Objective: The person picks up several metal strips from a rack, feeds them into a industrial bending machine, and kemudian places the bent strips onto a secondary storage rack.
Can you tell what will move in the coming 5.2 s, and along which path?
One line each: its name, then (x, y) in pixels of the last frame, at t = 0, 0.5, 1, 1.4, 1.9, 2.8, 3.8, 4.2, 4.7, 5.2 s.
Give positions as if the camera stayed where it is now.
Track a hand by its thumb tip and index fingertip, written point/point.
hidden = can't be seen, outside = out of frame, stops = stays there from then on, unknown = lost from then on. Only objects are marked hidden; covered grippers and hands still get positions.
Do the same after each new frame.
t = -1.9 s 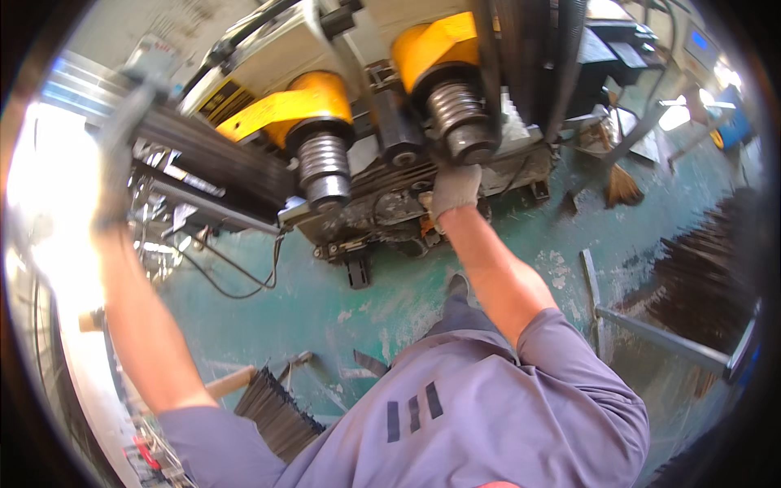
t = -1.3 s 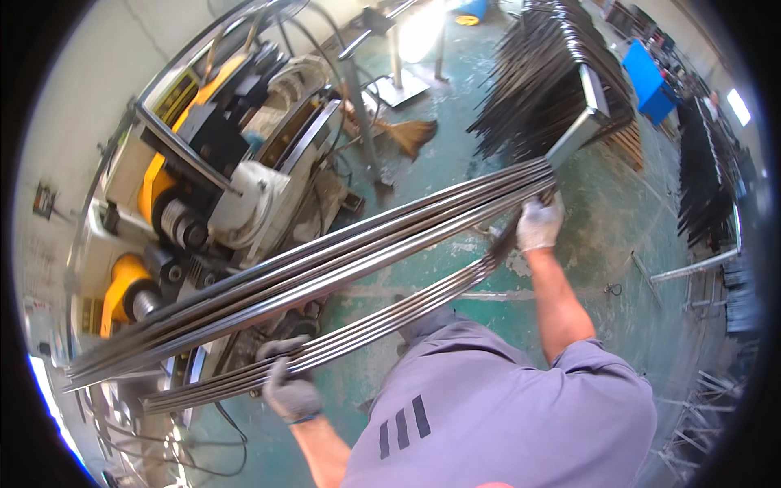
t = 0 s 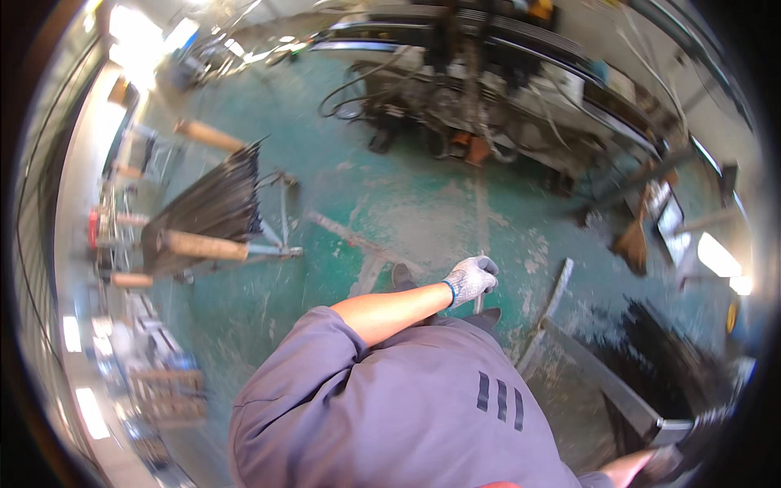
bundle of metal strips: hidden hidden hidden hidden (204, 191) (187, 210) (220, 202) (248, 162) (314, 74) (373, 24)
left hand: (494, 282)/(496, 274) (220, 203)/(217, 198) (162, 237)/(162, 244) (165, 247)/(164, 250) (164, 246)/(162, 249) (178, 218)/(175, 218) (226, 197)/(229, 197) (201, 154)/(204, 152) (247, 59)/(255, 52) (281, 25)/(288, 26)
right hand: (647, 390)/(657, 389) (490, 275)/(504, 274) (332, 160)/(338, 145) (241, 175)/(242, 153) (245, 178)/(249, 174) (233, 197)/(242, 193) (324, 200)/(330, 197) (472, 164)/(471, 161) (471, 105)/(474, 104) (471, 32)/(477, 35)

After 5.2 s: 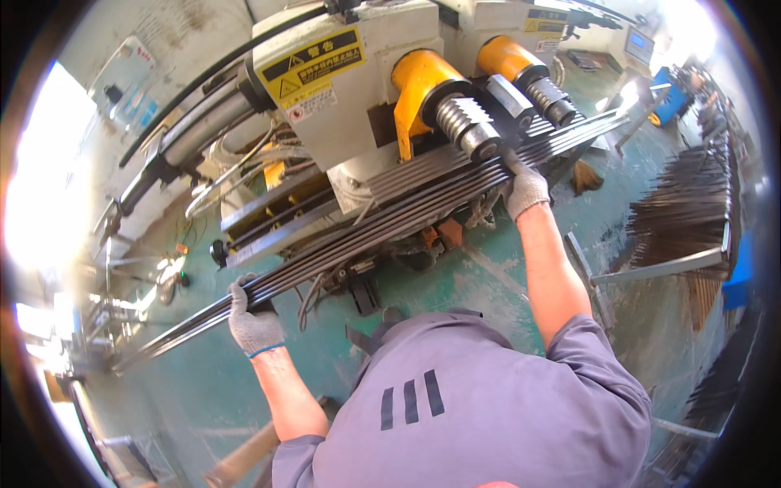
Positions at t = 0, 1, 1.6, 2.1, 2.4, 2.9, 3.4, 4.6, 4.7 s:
bundle of metal strips: (409, 210) (444, 173) (437, 178) (426, 187) (416, 181) (379, 204) (358, 212) (455, 186) (455, 186)
left hand: (231, 288)/(241, 280) (287, 227)/(301, 218) (296, 222)/(307, 212) (272, 238)/(280, 229) (320, 213)/(331, 207) (180, 311)/(188, 299) (176, 312)/(180, 302) (196, 338)/(206, 325) (230, 328)/(241, 316)
right hand: (510, 153)/(509, 151) (481, 164)/(477, 156) (503, 166)/(496, 169) (512, 204)/(508, 209) (492, 206)/(489, 212) (510, 268)/(505, 275) (532, 301)/(533, 297) (493, 272)/(493, 278) (495, 267)/(495, 273)

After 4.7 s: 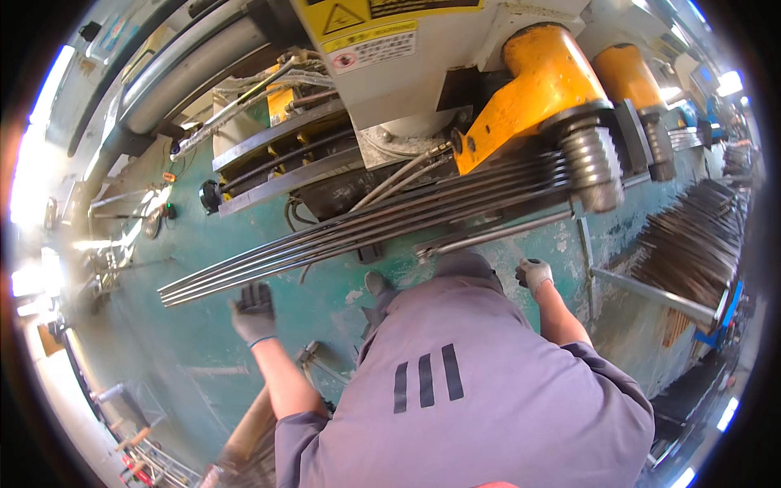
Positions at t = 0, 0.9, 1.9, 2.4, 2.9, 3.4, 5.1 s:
bundle of metal strips: (519, 183) (519, 183) (547, 144) (579, 156) (574, 163) (578, 165) (562, 159)
left hand: (229, 301)/(241, 286) (396, 251)/(394, 228) (239, 262)/(244, 209) unknown
right hand: (522, 258)/(519, 263) (537, 268)/(535, 272) (612, 160)/(598, 146) (621, 148)/(611, 135) (603, 131)/(597, 118) (607, 132)/(605, 122) (591, 138)/(591, 129)

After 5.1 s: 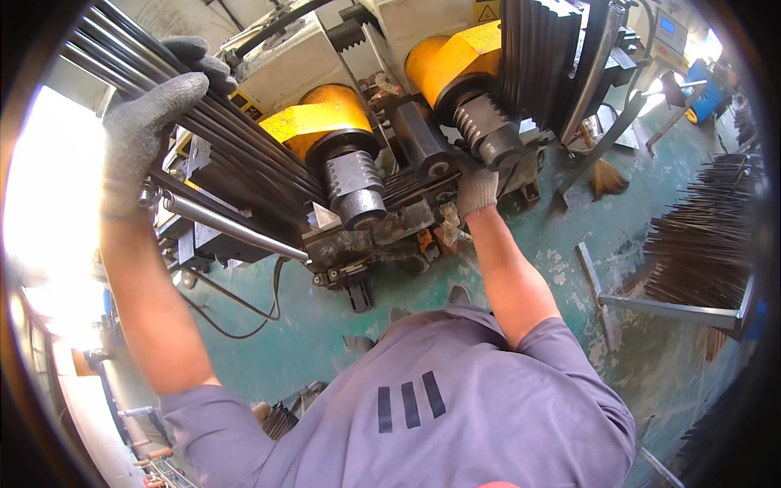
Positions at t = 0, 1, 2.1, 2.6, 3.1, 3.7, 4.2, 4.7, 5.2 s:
bundle of metal strips: (403, 187) (405, 185) (732, 364) (754, 252) hidden hidden hidden hidden hidden
left hand: (196, 80)/(204, 47) (191, 86)/(196, 63) (582, 339)/(589, 329) (659, 331)/(655, 324) (556, 394)/(551, 387) outside outside outside outside

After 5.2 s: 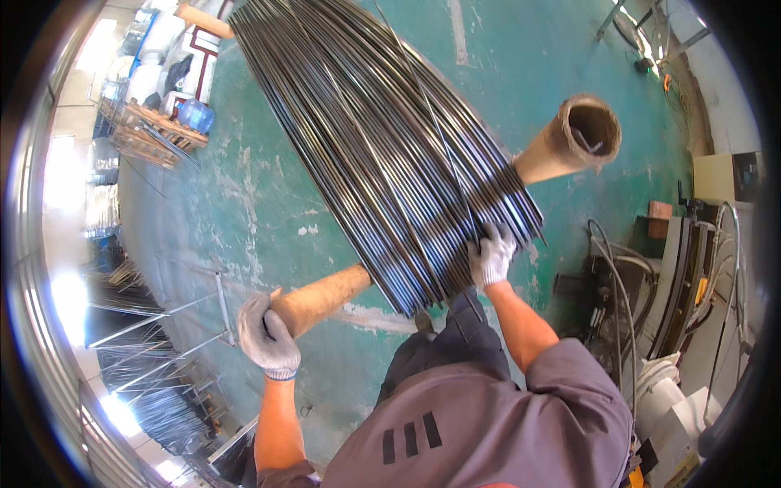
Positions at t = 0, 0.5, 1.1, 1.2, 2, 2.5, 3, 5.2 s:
bundle of metal strips: hidden hidden hidden hidden (395, 109) (399, 109) (403, 109) (572, 478)
left hand: (267, 313)/(266, 300) (269, 314)/(269, 302) (270, 313)/(268, 302) (269, 311)/(268, 300) (271, 305)/(269, 296) (276, 313)/(275, 305) (277, 314)/(274, 307) (613, 473)/(620, 468)
right hand: (472, 246)/(482, 248) (483, 264)/(490, 266) (477, 230)/(501, 202) (476, 229)/(498, 209) (483, 228)/(487, 225) (492, 216)/(494, 217) (495, 225)/(498, 217) outside

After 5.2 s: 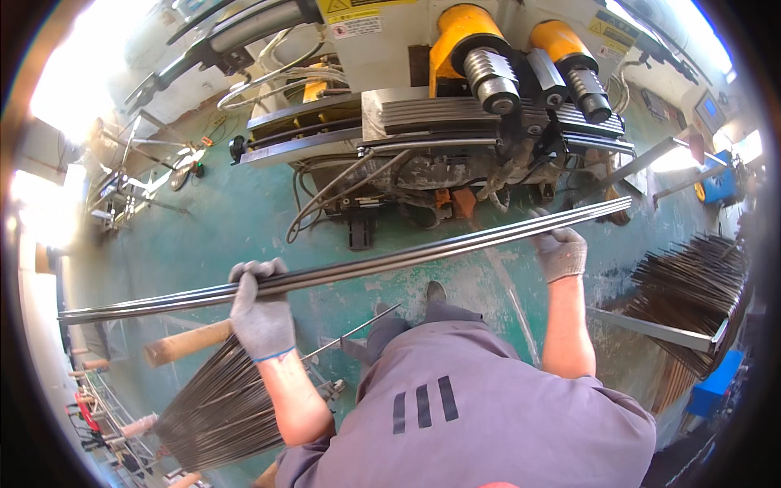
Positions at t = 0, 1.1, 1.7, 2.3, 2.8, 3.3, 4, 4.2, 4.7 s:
bundle of metal strips: (372, 264) (461, 122) (473, 126) (450, 131) (426, 124) (398, 134) (359, 133) (374, 137) (492, 155)
left hand: (246, 277)/(244, 266) (271, 136)/(282, 135) (282, 127)/(295, 122) (297, 125)/(308, 121) (282, 131)/(301, 119) (168, 190)/(180, 183) (172, 181)/(186, 175) (172, 178)/(184, 171) (168, 198)/(183, 191)
right hand: (557, 226)/(549, 212) (511, 123)/(508, 123) (512, 117)/(502, 131) (541, 218)/(529, 225) (526, 221)/(522, 229) (536, 300)/(536, 307) (521, 276)/(523, 280) (516, 275)/(513, 284) (507, 263)/(506, 271)

